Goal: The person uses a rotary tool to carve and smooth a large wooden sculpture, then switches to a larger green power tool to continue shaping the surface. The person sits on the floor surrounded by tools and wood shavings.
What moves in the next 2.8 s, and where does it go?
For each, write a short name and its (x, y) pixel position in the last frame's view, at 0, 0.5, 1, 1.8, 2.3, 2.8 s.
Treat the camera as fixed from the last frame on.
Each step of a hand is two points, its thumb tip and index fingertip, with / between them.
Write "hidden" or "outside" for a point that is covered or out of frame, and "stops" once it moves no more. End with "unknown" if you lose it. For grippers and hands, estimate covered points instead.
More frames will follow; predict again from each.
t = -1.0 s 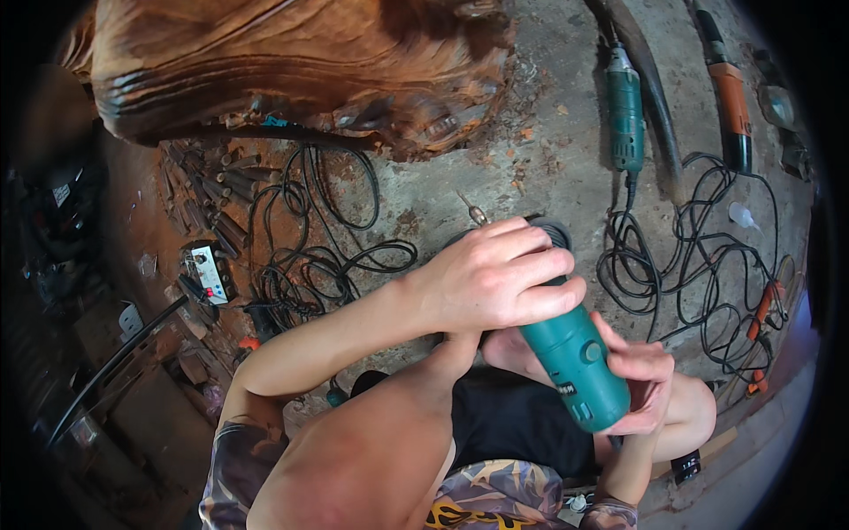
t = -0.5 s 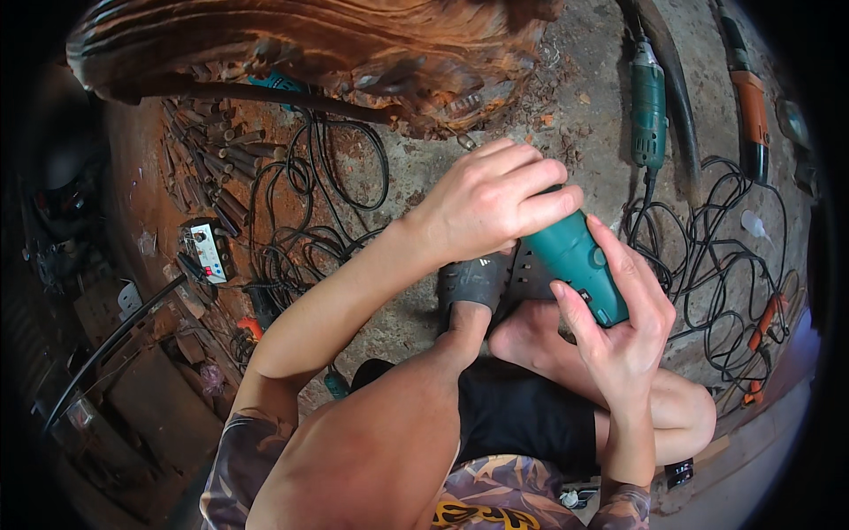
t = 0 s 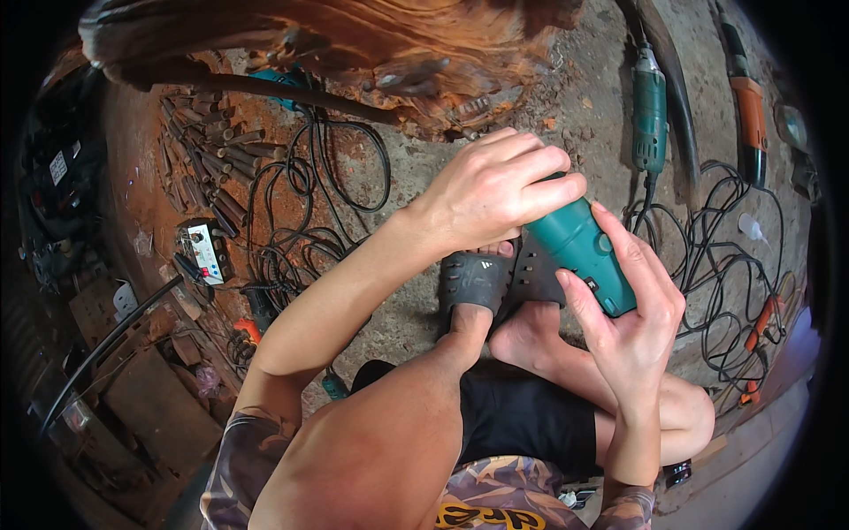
green rotary carving tool: (564, 232) (561, 226) (557, 220) (572, 196) (568, 185) (569, 184)
left hand: (547, 209)/(568, 183) (540, 205)/(560, 179) (536, 211)/(557, 176) (540, 181)/(566, 149) (538, 172)/(557, 142) (536, 173)/(566, 140)
right hand: (570, 275)/(600, 209) (567, 269)/(593, 199) (565, 270)/(592, 200) (590, 243)/(602, 164) (589, 234)/(598, 152) (591, 236)/(603, 152)

